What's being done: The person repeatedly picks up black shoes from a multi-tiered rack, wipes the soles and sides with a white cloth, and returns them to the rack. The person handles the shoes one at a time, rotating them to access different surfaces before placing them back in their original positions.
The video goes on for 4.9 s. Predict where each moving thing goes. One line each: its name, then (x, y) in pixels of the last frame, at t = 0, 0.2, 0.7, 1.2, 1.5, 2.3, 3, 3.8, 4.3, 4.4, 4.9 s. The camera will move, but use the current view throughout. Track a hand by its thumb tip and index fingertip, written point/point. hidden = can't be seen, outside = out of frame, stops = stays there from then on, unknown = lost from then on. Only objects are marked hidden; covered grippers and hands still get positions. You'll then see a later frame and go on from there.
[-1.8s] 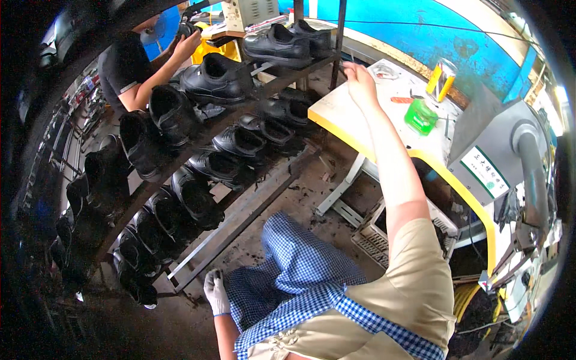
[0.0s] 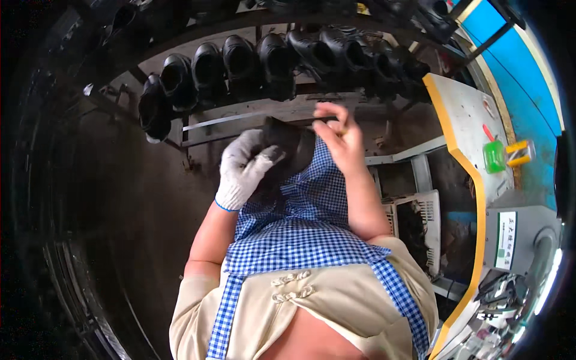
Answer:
small trimming knife: hidden (327, 136) (320, 153) (351, 106) (351, 131) (311, 129) (296, 137) (271, 151) hidden hidden hidden
black leather shoe: (284, 148) (284, 143) (280, 155) (283, 156) (275, 153) (262, 130) (252, 167) (260, 184) (228, 157) (238, 156) (270, 139)
left hand: (276, 149)/(276, 140) (270, 161)/(269, 145) (286, 177)/(291, 160) (278, 177)/(281, 159) (268, 172)/(267, 151) (292, 197)/(294, 177) (240, 159)/(222, 118) (261, 172)/(248, 132) (155, 132)/(173, 119) (151, 133)/(176, 117) (177, 130)/(183, 118)
right hand: (313, 129)/(319, 108) (300, 163)/(308, 119) (307, 157)/(296, 140) (326, 121)/(324, 122) (319, 137)/(316, 137) (311, 147)/(292, 145) (305, 147)/(297, 135) (301, 162)/(277, 150) (297, 193)/(300, 148) (292, 197)/(299, 152) (314, 179)/(310, 145)

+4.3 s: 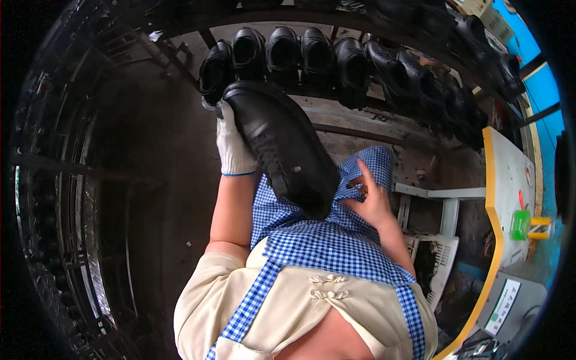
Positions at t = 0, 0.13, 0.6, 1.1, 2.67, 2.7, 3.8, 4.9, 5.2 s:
small trimming knife: hidden hidden hidden hidden (332, 170) (330, 170) (344, 160) (342, 159) (352, 159)
black leather shoe: (281, 146) (291, 148) (326, 142) (332, 142) (303, 144) (303, 144) (311, 150) stops
left hand: (223, 101)/(242, 93) (217, 100)/(246, 92) (244, 106)/(252, 95) (254, 110)/(265, 105) (318, 178)/(321, 166) (318, 179)/(322, 167) (321, 169)/(321, 153) (315, 182)/(320, 153) (319, 164)/(318, 149)
right hand: (342, 202)/(358, 161) (335, 205)/(358, 165) (365, 195)/(370, 161) (382, 178)/(374, 164) (344, 170)/(349, 162) (344, 170)/(349, 163) (362, 180)/(351, 164) (358, 176)/(351, 162) (353, 169)/(355, 154)

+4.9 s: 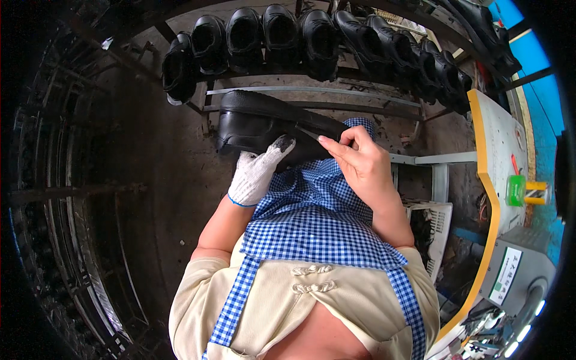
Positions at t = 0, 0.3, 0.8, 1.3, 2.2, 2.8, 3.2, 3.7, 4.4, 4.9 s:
small trimming knife: (314, 136) (324, 135) (296, 139) (314, 122) (386, 122) (392, 125) (400, 128) (406, 130) hidden hidden
black leather shoe: (277, 129) (276, 129) (267, 130) (272, 131) (297, 134) (336, 136) (343, 144) (362, 136) (533, 90) (517, 68)
left hand: (288, 164)/(290, 132) (289, 144)/(287, 128) (289, 157)/(290, 143) (293, 162)/(294, 146) (272, 137)/(274, 123) (291, 165)/(300, 145) (291, 159)/(299, 140) (329, 178)/(324, 153) (254, 128)/(261, 127) (269, 137)/(275, 133)
right hand: (334, 152)/(323, 138) (327, 146)/(327, 129) (312, 141)/(309, 127) (322, 123)/(331, 117) (378, 154)/(389, 118) (363, 131)/(379, 111) (372, 133)/(388, 109) (392, 144)/(389, 134) (534, 128)/(532, 132) (528, 104)/(521, 104)

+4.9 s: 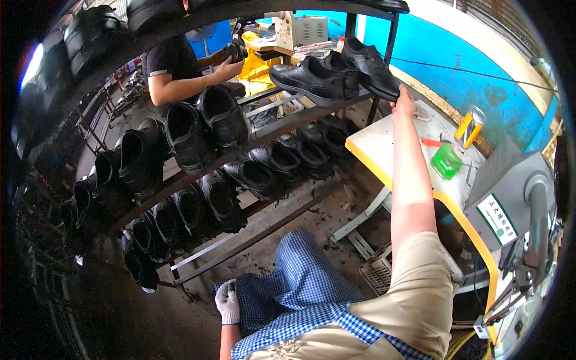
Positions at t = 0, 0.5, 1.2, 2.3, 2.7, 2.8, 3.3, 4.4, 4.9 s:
small trimming knife: hidden (354, 82) hidden (262, 269) (251, 292) (251, 292) (248, 292) (267, 252) (264, 264)
black leather shoe: (371, 68) (356, 73) stops
black leather shoe: (340, 72) (333, 71) (374, 71) (223, 297) (216, 298) (217, 301) (210, 305) (204, 295) (210, 283)
left hand: (232, 288)/(234, 282) (234, 288)/(235, 284) (240, 286)/(240, 278) (234, 290)/(235, 277) (242, 297)/(239, 286) (241, 298)/(239, 287) (241, 301)/(232, 284) (209, 292)/(210, 285) (260, 303)/(252, 292)
right hand: (401, 84)/(398, 91) (341, 91)/(351, 83) (382, 74)/(392, 69) (251, 291)/(237, 266) (252, 282)/(249, 280) (245, 278)/(246, 275) (248, 285)/(235, 279) (261, 271)/(256, 270) (270, 266)/(258, 263)

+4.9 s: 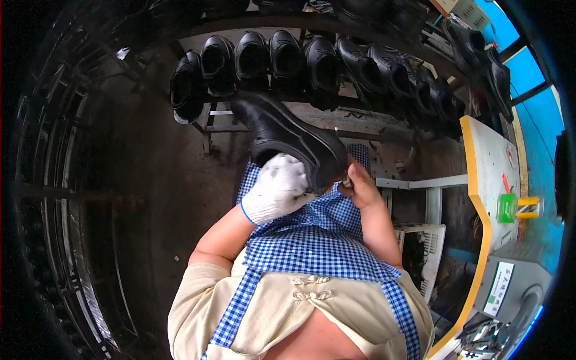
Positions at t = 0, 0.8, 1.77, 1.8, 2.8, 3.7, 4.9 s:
small trimming knife: (341, 157) hidden (381, 166) (383, 168) hidden hidden hidden
black leather shoe: (292, 139) (299, 159) (292, 158) (294, 159) (409, 118) (501, 85) (489, 74)
black leather shoe: (466, 47) (466, 47) (466, 47) (466, 47) (466, 47) (466, 47) (387, 142)
left hand: (314, 195)/(317, 178) (266, 142)/(242, 104) (216, 133)/(222, 114) (214, 133)/(223, 115) (264, 135)/(275, 132) (266, 155)/(272, 149) (311, 165)/(309, 133)
right hand: (351, 163)/(332, 152) (337, 207)/(340, 183) (354, 199)/(362, 158) (352, 203)/(365, 157) (426, 192)/(436, 163) (490, 97)/(496, 109) (396, 164)/(426, 128)

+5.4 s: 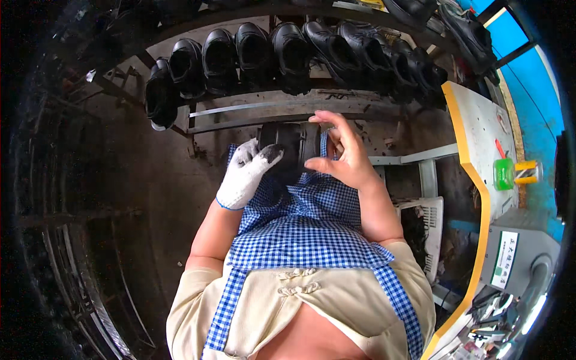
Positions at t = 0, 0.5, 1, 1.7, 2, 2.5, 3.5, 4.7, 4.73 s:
small trimming knife: hidden hidden hidden hidden hidden hidden (289, 147) (323, 142) (322, 142)
black leather shoe: (290, 149) (279, 147) (289, 144) (271, 122) (273, 131) (273, 121) (263, 177) (253, 166) (244, 162)
left hand: (276, 150)/(281, 139) (285, 158)/(288, 147) (287, 155)/(291, 143) (269, 125)/(276, 116) (266, 135)/(270, 122) (305, 210)/(315, 187) (270, 161)/(259, 119) (235, 136)/(223, 110) (216, 132)/(210, 109)
right hand: (308, 168)/(319, 113) (304, 143)/(311, 137) (307, 134)/(314, 130) (289, 189)/(289, 179) (322, 148)/(322, 142) (333, 144)/(306, 145) (312, 158)/(295, 143) (316, 159)/(323, 122) (315, 164)/(322, 126)

